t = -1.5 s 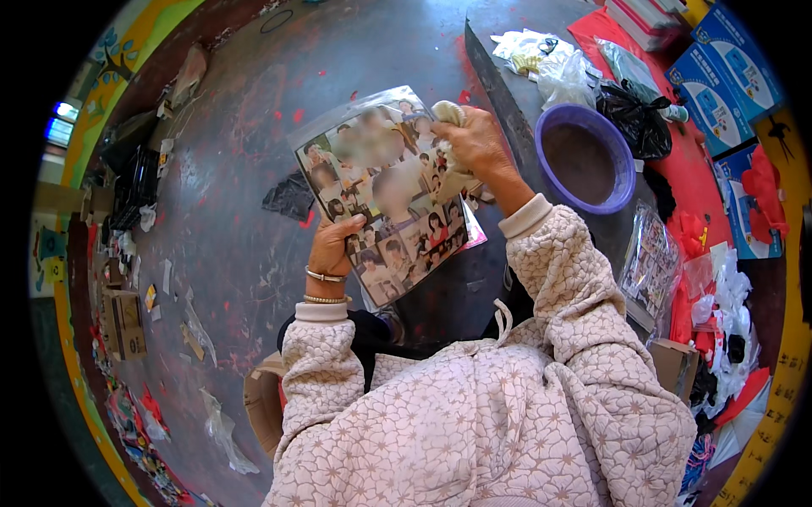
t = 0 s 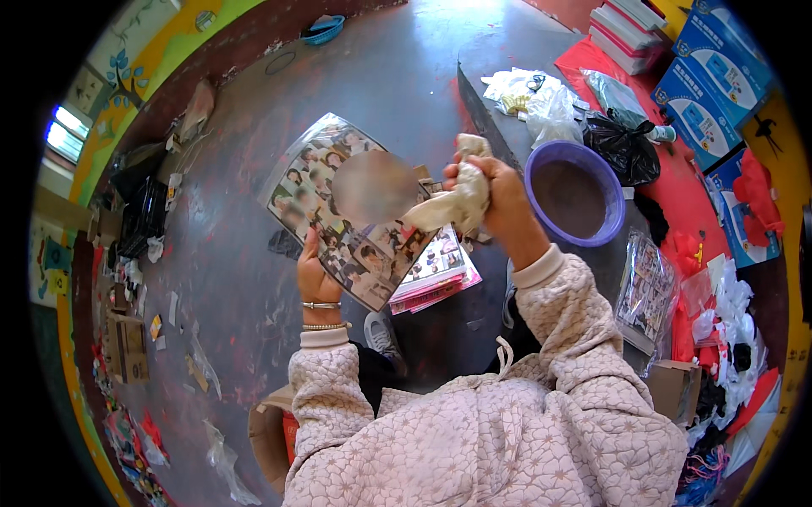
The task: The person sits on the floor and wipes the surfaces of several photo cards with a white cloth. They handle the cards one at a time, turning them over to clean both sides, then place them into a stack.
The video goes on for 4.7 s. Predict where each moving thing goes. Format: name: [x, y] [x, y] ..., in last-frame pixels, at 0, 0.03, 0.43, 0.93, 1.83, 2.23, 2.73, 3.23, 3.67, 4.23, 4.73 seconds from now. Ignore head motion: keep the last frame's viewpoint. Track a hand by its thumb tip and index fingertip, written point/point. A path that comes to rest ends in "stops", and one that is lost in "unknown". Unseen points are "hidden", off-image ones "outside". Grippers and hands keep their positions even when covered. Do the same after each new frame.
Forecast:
photo collage card in plastic sleeve: [355, 209] [355, 208] [337, 204] [347, 210] [391, 232] [526, 170] [640, 244] [653, 269] [630, 304] [617, 386] [621, 383]
white wiping cloth: [462, 193] [455, 192] [414, 200] hidden hidden hidden hidden hidden hidden hidden [448, 220]
left hand: [310, 227]/[325, 210] [311, 227]/[327, 210] [293, 225]/[309, 207] [291, 230]/[306, 213] [334, 223]/[359, 211] [365, 229]/[403, 215] [522, 256]/[543, 244] [568, 266]/[577, 250] [595, 292]/[601, 285] [506, 201]/[511, 194] [384, 218]/[396, 210]
right hand: [470, 161]/[457, 155] [462, 159]/[449, 153] [419, 175]/[412, 170] [422, 228]/[428, 227] [431, 206]/[421, 205] [569, 192]/[568, 176] [652, 274]/[651, 266] [711, 365]/[684, 299] [664, 337]/[651, 327] [619, 423]/[617, 423] [616, 422]/[615, 424]

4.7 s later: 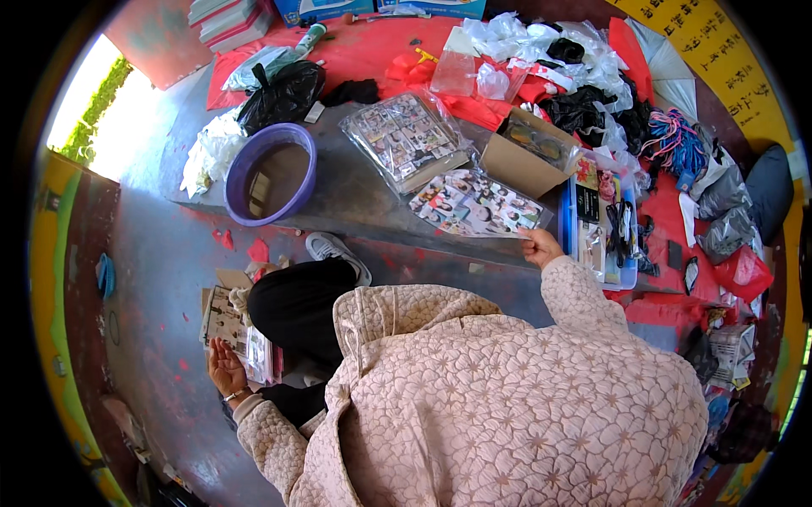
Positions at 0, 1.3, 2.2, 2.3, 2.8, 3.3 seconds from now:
photo collage card in plastic sleeve: [477, 205] [452, 207] [469, 176] [455, 176] [424, 160] [407, 139]
left hand: [210, 349]/[210, 337] [216, 354]/[216, 342] [221, 356]/[222, 345] [222, 353]/[223, 342] [225, 357]/[226, 347] [232, 356]/[233, 347]
right hand: [520, 229]/[523, 231] [480, 240]/[479, 242] [496, 205]/[496, 208] [476, 208]/[476, 212] [444, 190]/[440, 194] [426, 159]/[423, 163]

